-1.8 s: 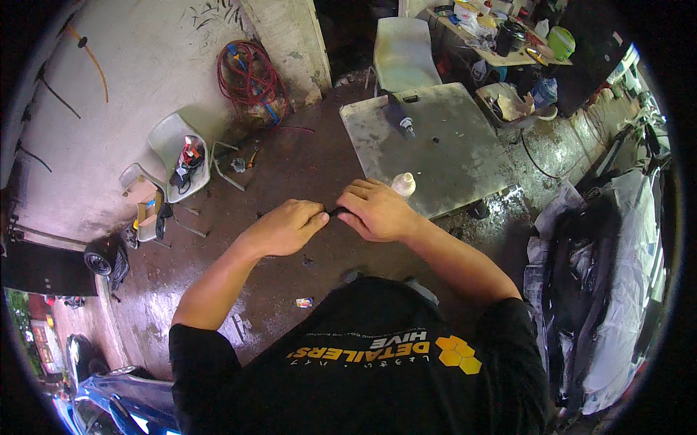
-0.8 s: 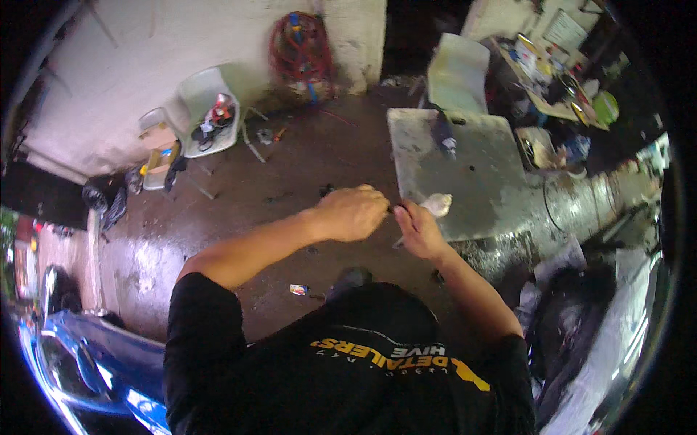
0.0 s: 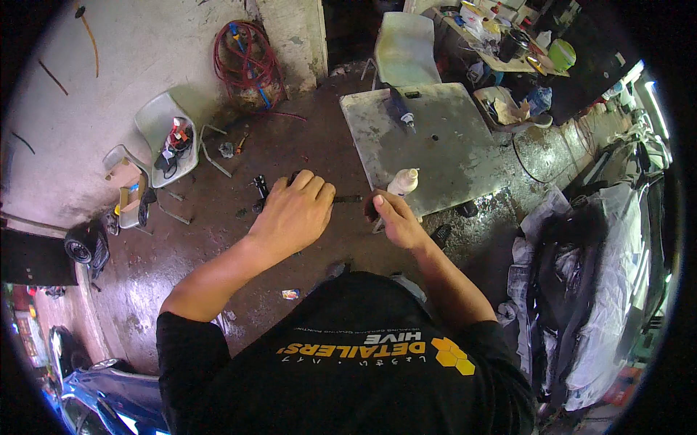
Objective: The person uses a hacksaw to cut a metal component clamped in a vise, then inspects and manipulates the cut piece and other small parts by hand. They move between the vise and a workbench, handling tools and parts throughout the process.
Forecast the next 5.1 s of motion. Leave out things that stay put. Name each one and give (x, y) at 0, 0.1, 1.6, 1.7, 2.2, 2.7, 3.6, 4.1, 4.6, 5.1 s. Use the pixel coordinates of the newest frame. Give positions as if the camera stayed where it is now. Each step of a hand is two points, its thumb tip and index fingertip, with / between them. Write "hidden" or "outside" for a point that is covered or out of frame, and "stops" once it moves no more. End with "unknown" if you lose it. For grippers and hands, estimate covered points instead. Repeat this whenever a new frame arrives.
black master cylinder with push rod: (290, 191) (290, 194) (290, 200) (290, 200) (289, 210) (316, 199) (304, 212) (311, 208) (286, 218) (309, 211)
small dark metal fitting: (369, 208) (366, 211) (361, 222) (361, 222) (361, 226) (365, 220) (367, 193) (356, 195) (343, 210) (357, 207)
left hand: (328, 208)/(324, 197) (327, 211)/(323, 199) (328, 219)/(320, 211) (329, 220)/(319, 212) (326, 219)/(313, 215) (324, 204)/(311, 205) (321, 194)/(319, 212) (314, 207)/(307, 212) (319, 221)/(312, 217) (316, 217)/(310, 210)
right hand: (375, 196)/(367, 214) (370, 200)/(362, 217) (363, 215)/(357, 225) (363, 217)/(354, 224) (359, 221)/(351, 223) (359, 219)/(353, 219) (352, 194)/(349, 178) (346, 200)/(341, 191) (337, 220)/(340, 212) (332, 209)/(335, 208)

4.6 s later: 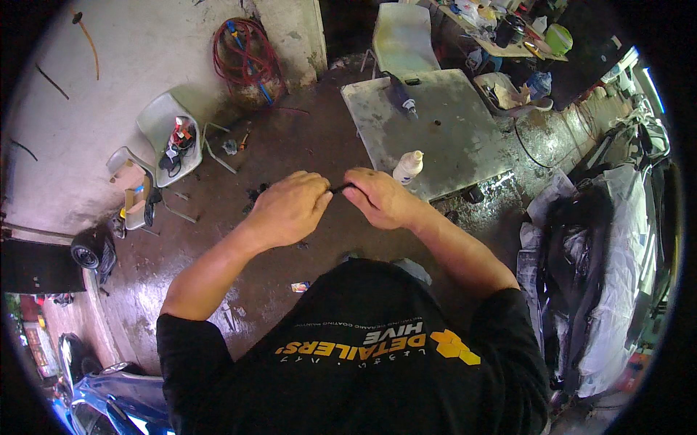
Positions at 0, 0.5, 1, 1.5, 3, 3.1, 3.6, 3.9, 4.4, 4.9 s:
black master cylinder with push rod: (294, 196) (317, 189) (313, 184) (328, 184) (309, 203) (310, 204) (326, 210) (332, 210) (340, 201) (334, 202)
small dark metal fitting: (350, 186) (364, 184) (374, 182) (370, 182) (364, 205) (366, 207) (370, 217) (371, 219) (373, 224) (375, 228)
left hand: (327, 196)/(319, 194) (324, 194)/(318, 189) (332, 195)/(326, 180) (327, 198)/(339, 169) (297, 195)/(300, 191) (298, 196)/(301, 192) (316, 201)/(314, 198) (325, 199)/(323, 192) (345, 206)/(348, 187) (361, 217)/(358, 211)
right hand: (345, 196)/(347, 189) (339, 186)/(341, 186) (370, 179)/(368, 181) (363, 184)/(360, 181) (361, 210)/(358, 204) (362, 211)/(360, 207) (366, 218)/(368, 220) (372, 214)/(372, 218) (363, 202)/(366, 209) (370, 213)/(368, 229)

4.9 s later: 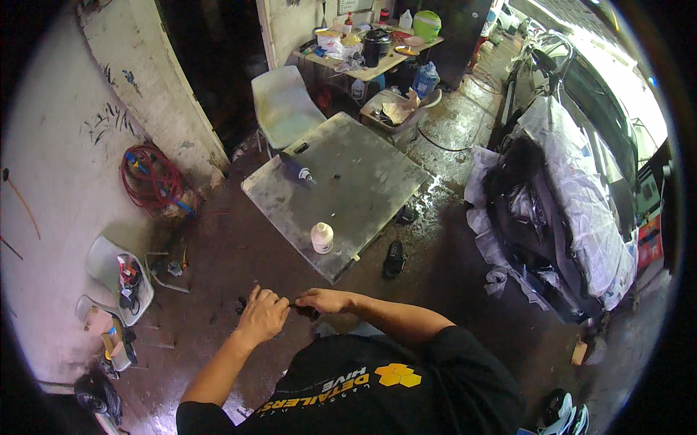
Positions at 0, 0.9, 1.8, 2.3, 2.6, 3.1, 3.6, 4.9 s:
black master cylinder with push rod: (261, 306) (376, 272) (471, 159) (447, 98) (414, 81) (389, 55) (345, 68) (331, 71)
small dark metal fitting: (307, 311) hidden (489, 170) (471, 111) (457, 103) (426, 80) (377, 64) (348, 40)
left hand: (288, 310)/(284, 305) (401, 276)/(392, 275) (487, 166)/(481, 164) (459, 101)/(454, 101) (427, 82)/(423, 84) (395, 54)/(391, 56) (356, 66)/(353, 68) (344, 71)/(336, 67)
right hand: (296, 301)/(303, 314) (411, 279)/(407, 270) (492, 174)/(491, 171) (472, 110)/(468, 112) (457, 101)/(455, 104) (420, 76)/(421, 80) (373, 62)/(374, 67) (345, 38)/(351, 40)

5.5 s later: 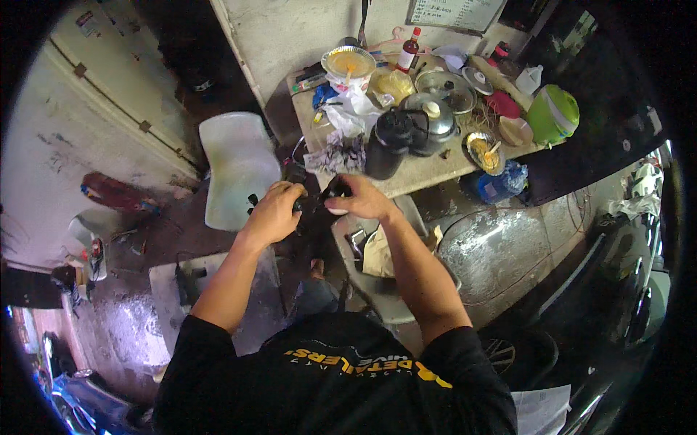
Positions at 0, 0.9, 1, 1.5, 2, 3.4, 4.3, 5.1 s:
black master cylinder with push rod: (283, 203) (288, 316) (291, 320) (336, 340) (345, 369) (323, 397) (317, 384) (314, 388)
small dark metal fitting: (338, 190) (317, 303) (321, 307) (364, 323) (362, 351) (335, 384) (344, 340) (350, 367)
left hand: (298, 213)/(302, 194) (300, 329)/(295, 299) (302, 331)/(296, 302) (349, 347)/(341, 317) (357, 373)/(340, 350) (337, 404)/(311, 393) (328, 380)/(320, 371) (332, 381)/(326, 370)
right hand: (329, 205)/(332, 194) (306, 322)/(308, 303) (311, 326)/(310, 304) (357, 339)/(348, 320) (361, 366)/(346, 350) (336, 393)/(322, 381) (349, 351)/(340, 335) (348, 368)/(341, 362)

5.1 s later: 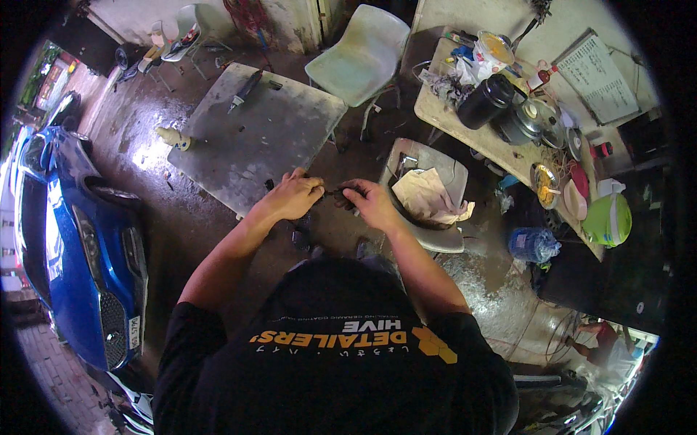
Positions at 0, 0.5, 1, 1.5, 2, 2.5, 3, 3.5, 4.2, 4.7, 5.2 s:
black master cylinder with push rod: (298, 190) (303, 188) (316, 192) (318, 192) (319, 192) (325, 196) (307, 213) (265, 235) (217, 244) (138, 252) (114, 266)
small dark metal fitting: (345, 197) (346, 196) (348, 202) (345, 196) (352, 196) (358, 195) (346, 201) hidden hidden (138, 240) hidden
left hand: (321, 195)/(322, 188) (324, 192)/(324, 186) (330, 204)/(329, 188) (331, 202)/(329, 189) (334, 200)/(330, 196) (339, 208)/(329, 196) (317, 226)/(306, 203) (278, 241)/(280, 227) (230, 247)/(222, 241) (143, 261)/(137, 254) (113, 272)/(113, 267)
right hand: (345, 193)/(342, 188) (342, 193)/(345, 189) (345, 192)/(341, 200) (344, 200)/(346, 192) (343, 198)/(342, 197) (360, 182)/(354, 187) (344, 200)/(341, 198) (288, 231)/(285, 227) (225, 232)/(230, 230) (138, 243)/(140, 244) (115, 257)/(117, 258)

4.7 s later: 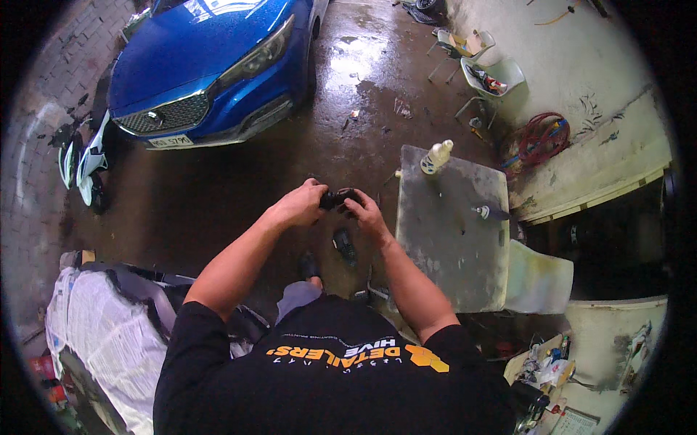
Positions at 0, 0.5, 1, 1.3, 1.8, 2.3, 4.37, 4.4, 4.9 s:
black master cylinder with push rod: (330, 200) (283, 151) (292, 115) (319, 87) (349, 69) (348, 70) (334, 62) stops
left hand: (323, 214)/(325, 195) (280, 159)/(280, 149) (290, 118)/(288, 113) (321, 89)/(316, 87) (351, 73)/(345, 72) (355, 72)/(351, 73) (328, 62)/(335, 52) stops
right hand: (346, 201)/(341, 197) (297, 150)/(294, 149) (300, 120)/(302, 116) (327, 93)/(328, 93) (356, 71)/(358, 71) (356, 72)/(359, 71) (335, 62)/(335, 66) (335, 63)/(335, 66) (329, 66)/(334, 68)

